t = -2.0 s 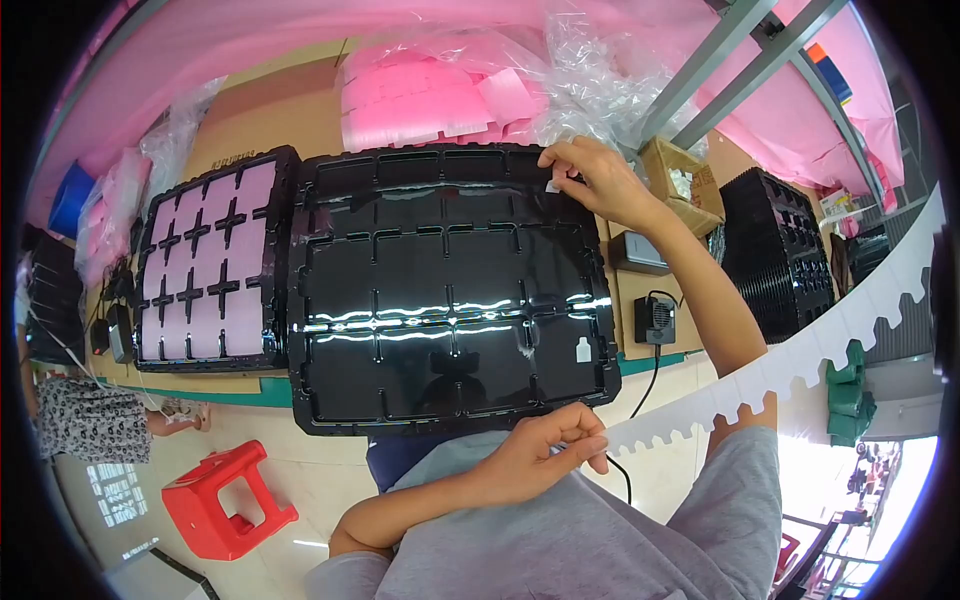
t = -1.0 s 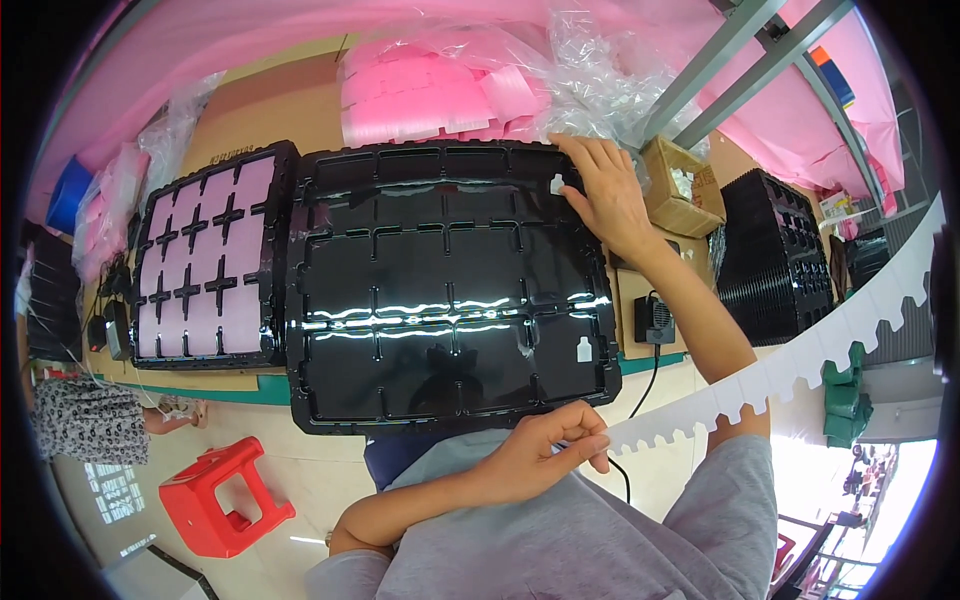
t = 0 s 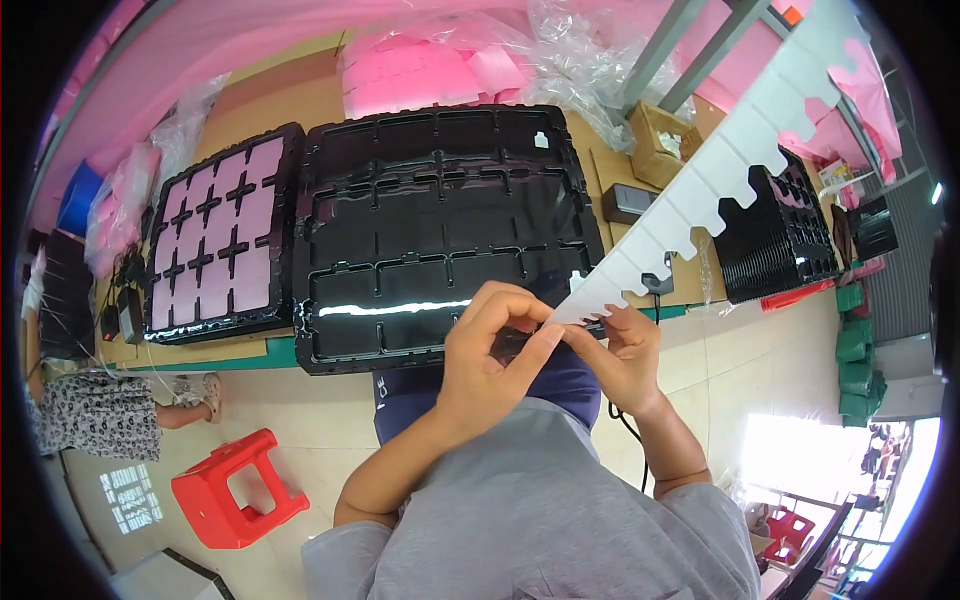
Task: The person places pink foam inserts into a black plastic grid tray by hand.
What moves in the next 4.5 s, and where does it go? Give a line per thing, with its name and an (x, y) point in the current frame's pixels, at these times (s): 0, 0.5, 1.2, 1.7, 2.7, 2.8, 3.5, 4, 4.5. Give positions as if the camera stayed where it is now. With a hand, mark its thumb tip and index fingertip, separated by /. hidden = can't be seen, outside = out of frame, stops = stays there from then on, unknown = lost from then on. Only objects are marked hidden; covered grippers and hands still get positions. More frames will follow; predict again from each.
long white sticker strip: (713, 177) (697, 152) (744, 265) (787, 283) (762, 270) (732, 245) (693, 147) (670, 141) (763, 273)
small white adhesive tab: hidden (572, 311) (408, 275) (333, 318) stops
small white adhesive tab: hidden hidden hidden hidden hidden hidden (579, 314) (442, 212) (357, 154)
left hand: (553, 328)/(542, 324) (560, 310)/(555, 321) (514, 383)/(517, 393) (506, 417)/(509, 422) (496, 412)/(509, 408) (465, 399)/(476, 391) (568, 329)/(556, 333) (578, 280)/(580, 290) (512, 373)/(515, 387)
right hand: (566, 334)/(575, 316) (577, 336)/(582, 330) (420, 263)/(422, 258) (335, 311)/(322, 292) (384, 335)/(356, 320) (445, 282)/(427, 262) (567, 346)/(578, 339) (619, 337)/(632, 333) (362, 146)/(369, 148)

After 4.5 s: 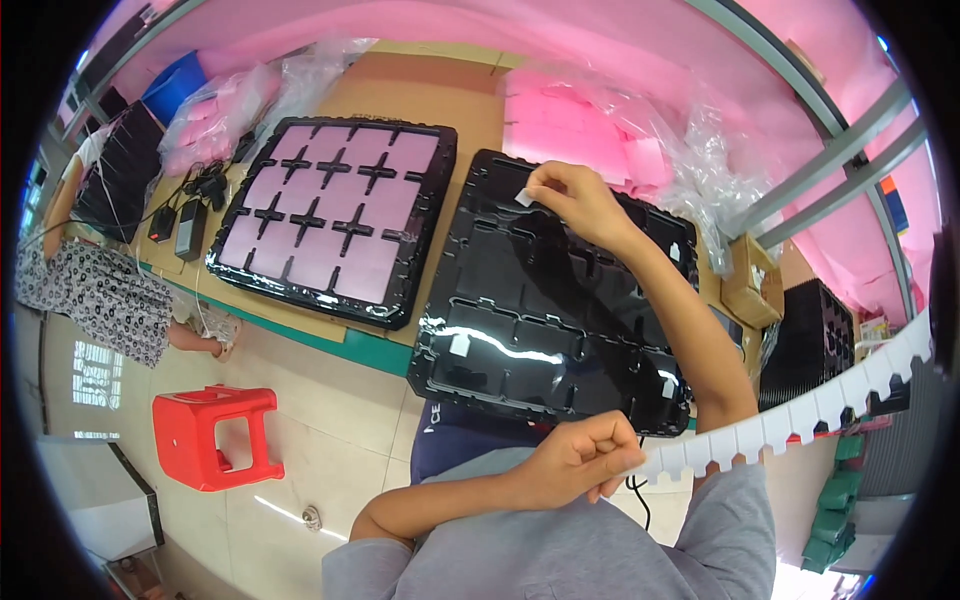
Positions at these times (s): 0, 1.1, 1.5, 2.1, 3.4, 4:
long white sticker strip: (802, 415) (807, 418) (818, 399) (823, 345) stops
small white adhesive tab: (674, 252) (674, 252) (674, 252) (674, 252) (678, 251) (694, 305)
small white adhesive tab: (525, 196) (497, 190) (504, 190) (504, 190) (505, 191) (495, 192)
left hand: (637, 452)/(628, 463) (628, 460)/(628, 465) (640, 468)/(640, 472) (611, 386)/(623, 363) (485, 184)/(495, 172) (484, 184)/(484, 180)
right hand: (534, 192)/(537, 195) (517, 201)/(505, 170) (522, 210)/(516, 179) (796, 408)/(821, 400) (688, 245)/(685, 236) (702, 311)/(710, 295)

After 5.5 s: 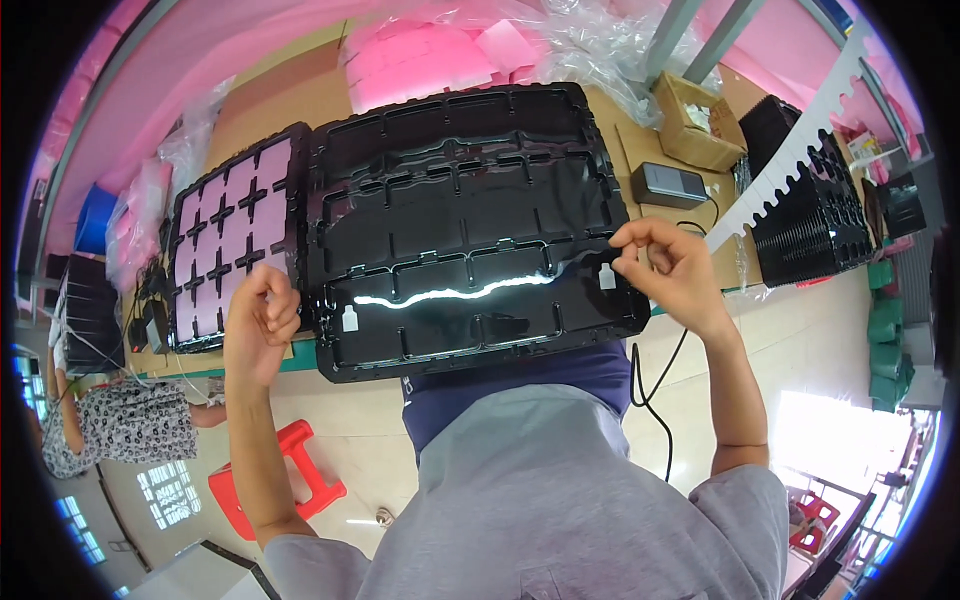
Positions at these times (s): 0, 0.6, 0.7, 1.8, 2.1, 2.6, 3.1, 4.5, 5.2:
small white adhesive tab: (606, 277) (605, 280) (604, 280) (617, 339) (613, 327) (720, 118) hidden hidden hidden
small white adhesive tab: (350, 318) (350, 318) (350, 318) (355, 326) (373, 335) (697, 102) hidden hidden hidden
pink foam insert sheet: hidden hidden hidden hidden hidden hidden (482, 28) (421, 42) (407, 17)
left hand: (264, 273)/(280, 287) (326, 320)/(325, 312) (327, 321)/(325, 311) (343, 329)/(337, 323) (359, 327)/(353, 324) (696, 97)/(684, 101) (562, 32)/(561, 42) (314, 68)/(317, 76) (268, 38)/(274, 44)
right hand: (625, 272)/(622, 252) (618, 273)/(610, 258) (617, 274)/(609, 259) (634, 339)/(636, 316) (621, 319)/(630, 292) (718, 110)/(714, 110) (721, 134)/(714, 123) (535, 22)/(540, 31) outside

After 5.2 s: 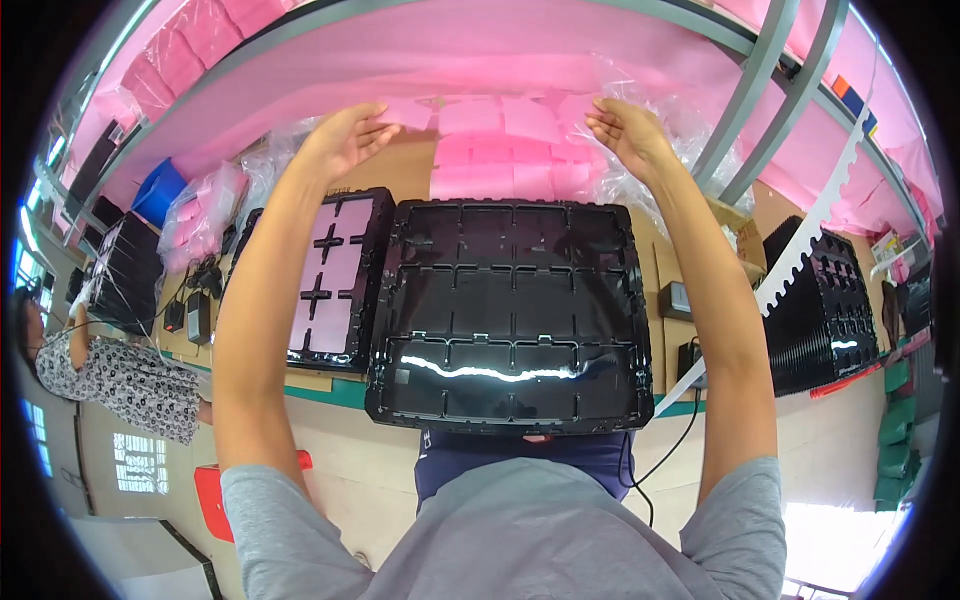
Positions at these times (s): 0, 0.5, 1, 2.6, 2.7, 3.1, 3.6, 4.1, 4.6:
pink foam insert sheet: (498, 127) (517, 258) (514, 284) (517, 304) stops
left hand: (380, 107)/(382, 113) (390, 285)/(386, 298) (390, 356)/(387, 338) (389, 397)/(391, 387) (389, 397)/(392, 387) (393, 396)/(395, 385) (395, 398)/(396, 385) (396, 397)/(396, 384) (420, 404)/(393, 350)
right hand: (599, 101)/(596, 108) (639, 288)/(639, 298) (636, 357)/(645, 331) (634, 397)/(636, 392) (633, 397)/(635, 392) (633, 396)/(636, 390) (630, 401)/(632, 394) (628, 399)/(630, 392) (635, 405)/(646, 374)

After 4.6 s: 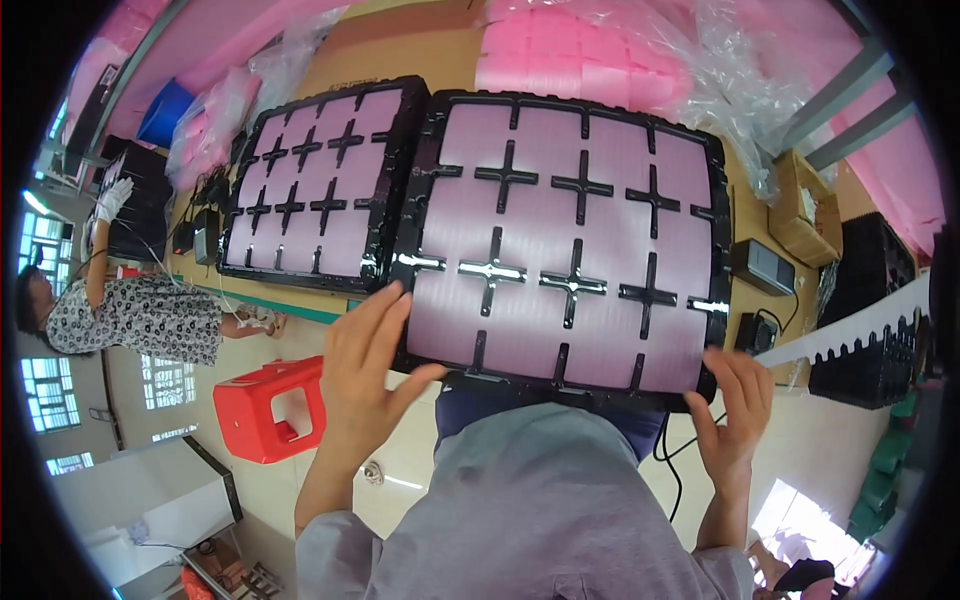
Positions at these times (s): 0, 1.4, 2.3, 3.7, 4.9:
black plastic grid tray: (570, 240) (570, 240) (564, 242) (282, 177) (306, 188)
pink foam insert sheet: (573, 235) (567, 238) (561, 237) (283, 173) (300, 184)
left hand: (439, 365)/(406, 299) (491, 214)/(473, 141) (347, 323)/(368, 286) (197, 265)/(206, 251) (357, 106)/(359, 78)
right hand: (692, 391)/(713, 359) (658, 208)/(691, 163) (726, 377)/(727, 348) (386, 274)/(393, 260) (720, 285)/(712, 263)

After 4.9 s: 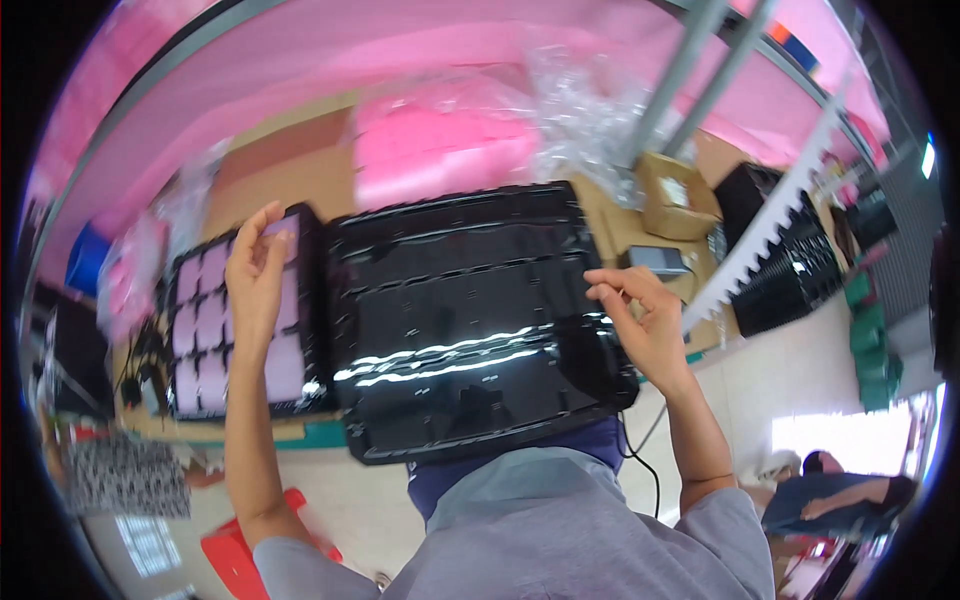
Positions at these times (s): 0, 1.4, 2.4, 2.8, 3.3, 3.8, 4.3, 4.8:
long white sticker strip: (773, 217) (712, 256) (798, 417) (798, 422) (796, 420) (773, 324) (779, 329) (759, 293)
small white adhesive tab: hidden (686, 368) (636, 354) (612, 368) stops
left hand: (280, 237)/(276, 210) (691, 360)/(681, 361) (686, 483)/(688, 479) (690, 487)/(694, 483) (690, 483)/(694, 478) (647, 427)/(649, 422) (653, 435)/(645, 424) (656, 405)/(648, 411)
right hand: (610, 300)/(598, 286) (681, 379)/(689, 365) (646, 349)/(641, 343) (621, 367)/(617, 353) (616, 362)/(609, 342) (669, 381)/(652, 357) (646, 439)/(651, 429) (652, 429)/(664, 423)

